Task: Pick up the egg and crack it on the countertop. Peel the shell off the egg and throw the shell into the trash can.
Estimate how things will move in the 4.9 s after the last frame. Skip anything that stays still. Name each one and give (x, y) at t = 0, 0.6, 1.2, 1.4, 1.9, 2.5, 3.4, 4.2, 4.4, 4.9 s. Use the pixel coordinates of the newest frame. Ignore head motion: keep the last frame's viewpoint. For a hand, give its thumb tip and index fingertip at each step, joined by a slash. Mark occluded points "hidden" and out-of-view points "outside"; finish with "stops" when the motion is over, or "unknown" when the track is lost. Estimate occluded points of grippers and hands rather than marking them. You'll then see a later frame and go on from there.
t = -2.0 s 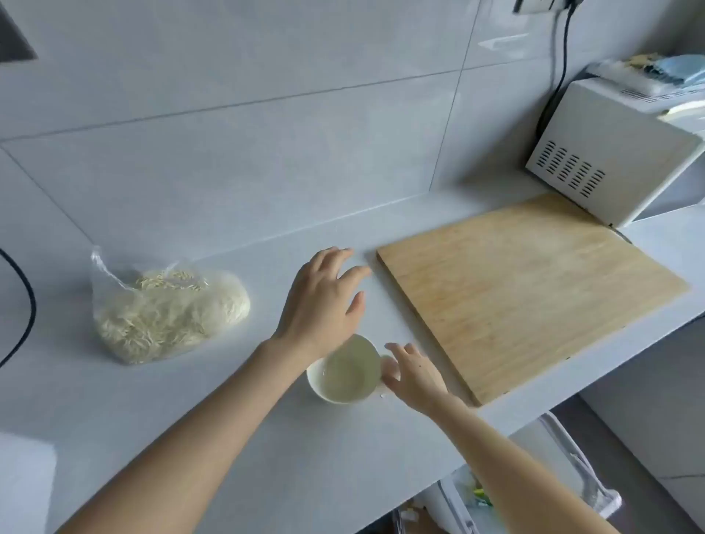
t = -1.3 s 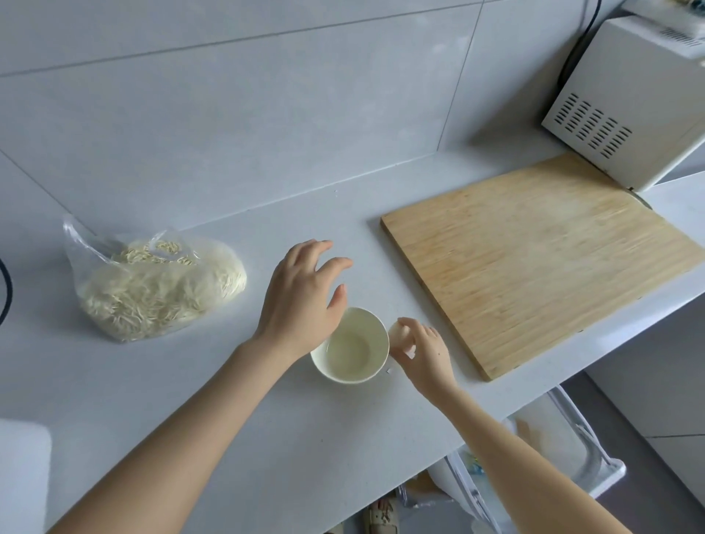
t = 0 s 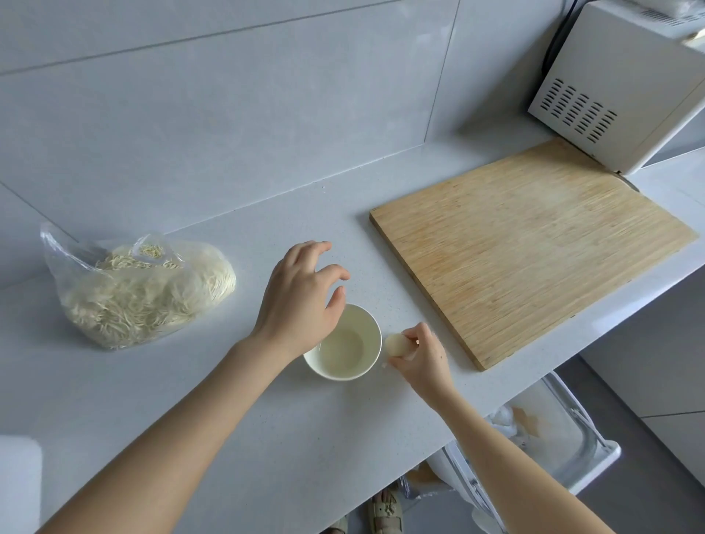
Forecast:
boiled egg: (398, 346) (398, 353) (406, 323) (397, 325) (385, 333) (442, 361) (559, 427) (576, 439) (564, 436) (582, 454)
left hand: (335, 290)/(338, 285) (346, 298)/(348, 295) (370, 307)/(373, 296) (399, 336)/(394, 303) (389, 324)/(393, 333) (449, 349)/(440, 353) (572, 416)/(566, 424) (587, 433)/(586, 432) (563, 436)/(580, 424) (600, 442)/(587, 436)
right hand: (386, 360)/(404, 343) (386, 367)/(406, 348) (411, 297)/(394, 325) (404, 287)/(379, 325) (391, 310)/(381, 327) (460, 352)/(438, 343) (573, 422)/(553, 395) (596, 425)/(585, 441) (589, 452)/(569, 437) (597, 440)/(582, 436)

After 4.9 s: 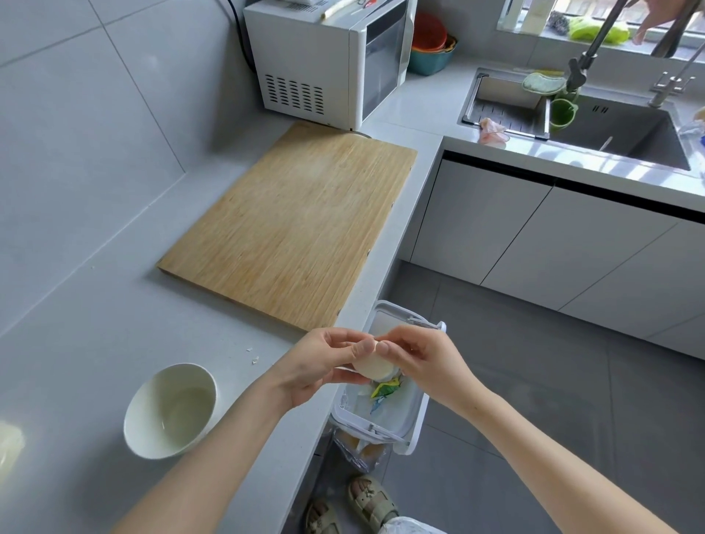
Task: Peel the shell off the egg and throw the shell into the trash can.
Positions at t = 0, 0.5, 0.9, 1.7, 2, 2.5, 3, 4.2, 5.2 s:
boiled egg: (374, 360) (370, 364) (373, 353) (376, 337) (378, 348) (380, 350) (381, 364) (381, 349) (379, 357)
left hand: (374, 345)/(380, 343) (372, 353)/(371, 353) (368, 350)/(372, 336) (376, 338)/(380, 323) (375, 349)/(378, 332) (377, 352)/(386, 330) (381, 366)/(388, 345) (383, 344)/(389, 339) (378, 353)/(381, 344)
right hand: (373, 345)/(371, 347) (382, 337)/(377, 347) (400, 332)/(393, 343) (378, 323)/(369, 326) (388, 323)/(383, 345) (379, 333)/(374, 333) (394, 340)/(387, 356) (374, 357)/(376, 330) (414, 347)/(396, 341)

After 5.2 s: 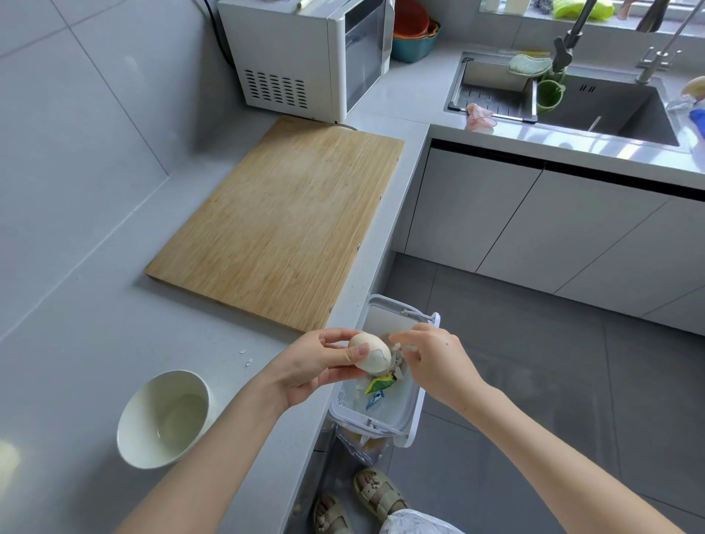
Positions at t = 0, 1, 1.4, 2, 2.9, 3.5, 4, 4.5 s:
left hand: (368, 350)/(372, 340) (376, 343)/(379, 344) (366, 330)/(378, 340) (362, 334)/(378, 337) (369, 335)/(367, 339) (364, 340)/(365, 343) (358, 339)/(366, 328) (366, 340)/(373, 330)
right hand: (406, 340)/(388, 335) (382, 363)/(384, 355) (373, 346)/(370, 326) (405, 321)/(397, 331) (364, 342)/(354, 328) (366, 351)/(370, 347) (395, 329)/(397, 349) (364, 333)/(357, 322)

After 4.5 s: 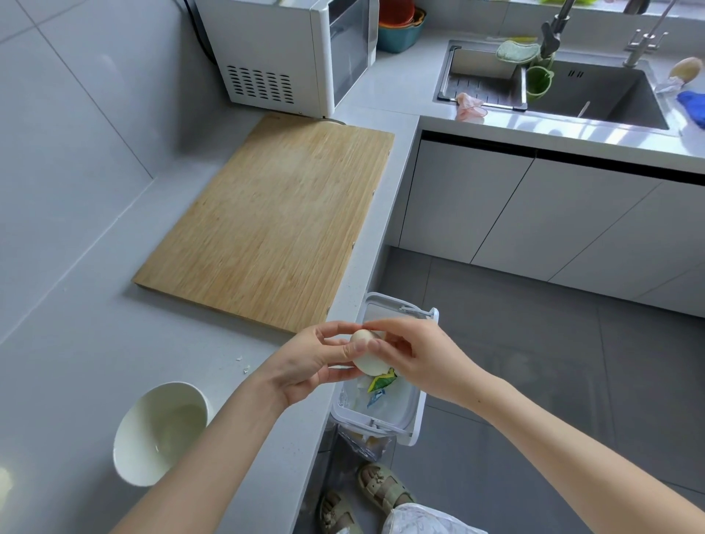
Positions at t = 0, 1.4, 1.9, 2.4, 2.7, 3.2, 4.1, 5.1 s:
boiled egg: (370, 353) (373, 353) (378, 360) (381, 353) (379, 356) (371, 360) (373, 349) (362, 341)
left hand: (366, 345)/(373, 333) (369, 338)/(367, 335) (374, 347)/(373, 343) (375, 342)/(384, 335) (381, 339)/(380, 338) (367, 344)/(373, 340) (371, 325)/(382, 329) (369, 319)/(370, 330)
right hand: (364, 337)/(356, 326) (369, 332)/(370, 341) (389, 327)/(392, 341) (381, 333)/(373, 331) (378, 333)/(363, 332) (391, 331)/(377, 342) (373, 319)/(365, 332) (362, 326)/(355, 330)

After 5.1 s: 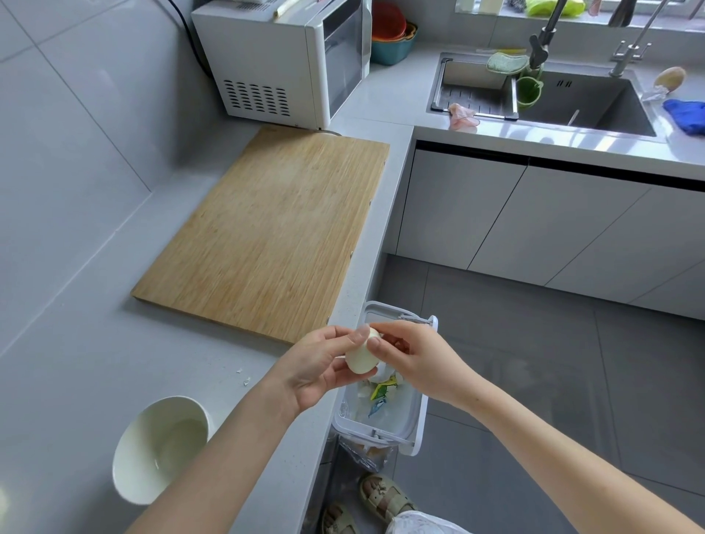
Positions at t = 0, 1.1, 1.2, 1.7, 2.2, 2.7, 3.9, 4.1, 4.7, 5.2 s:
left hand: (369, 330)/(371, 340) (370, 335)/(375, 346) (370, 335)/(377, 346) (378, 333)/(383, 343) (376, 334)/(380, 345) (374, 339)/(377, 343) (372, 345)/(371, 335) (382, 355)/(377, 334) (389, 361)/(378, 339) (384, 366)/(374, 339)
right hand: (362, 336)/(356, 340) (394, 340)/(411, 365) (395, 337)/(401, 356) (375, 340)/(366, 330) (373, 344)/(368, 337) (397, 324)/(389, 336) (394, 332)/(380, 334) (374, 331)/(378, 355) (373, 339)/(377, 364) (393, 332)/(384, 340)

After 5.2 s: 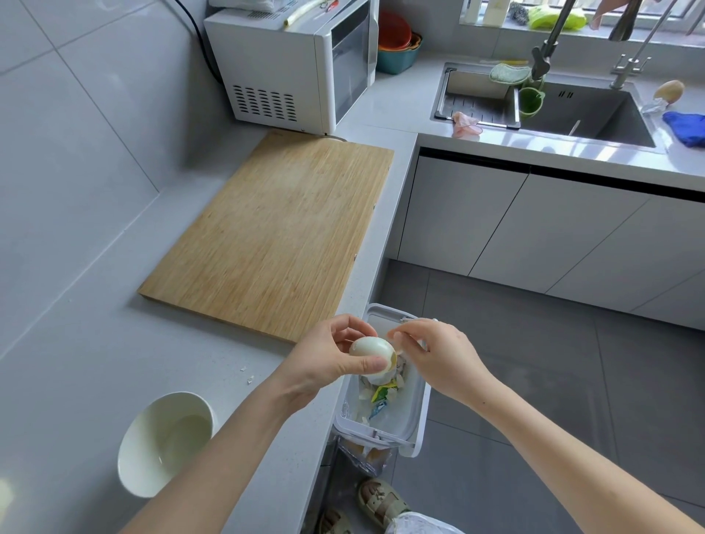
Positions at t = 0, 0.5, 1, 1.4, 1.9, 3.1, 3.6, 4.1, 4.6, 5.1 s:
boiled egg: (372, 357) (378, 342) (378, 348) (377, 346) (365, 339) (355, 349) (274, 369) (259, 378) (236, 370) (248, 363)
large eggshell piece: hidden hidden hidden (407, 329) (388, 401) (388, 401) hidden hidden hidden hidden
left hand: (389, 363)/(378, 337) (401, 355)/(386, 323) (383, 335)/(382, 337) (381, 343)/(378, 331) (370, 322)/(375, 326) (351, 333)/(366, 335) (272, 357)/(283, 362) (251, 371)/(271, 371) (233, 374)/(250, 365) (240, 359)/(257, 359)
right hand: (397, 331)/(387, 339) (384, 326)/(383, 344) (387, 332)/(378, 338) (411, 309)/(401, 332) (419, 333)/(407, 334) (372, 324)/(366, 337) (258, 392)/(279, 366) (273, 349)/(277, 363) (276, 353)/(267, 343) (250, 354)/(268, 381)

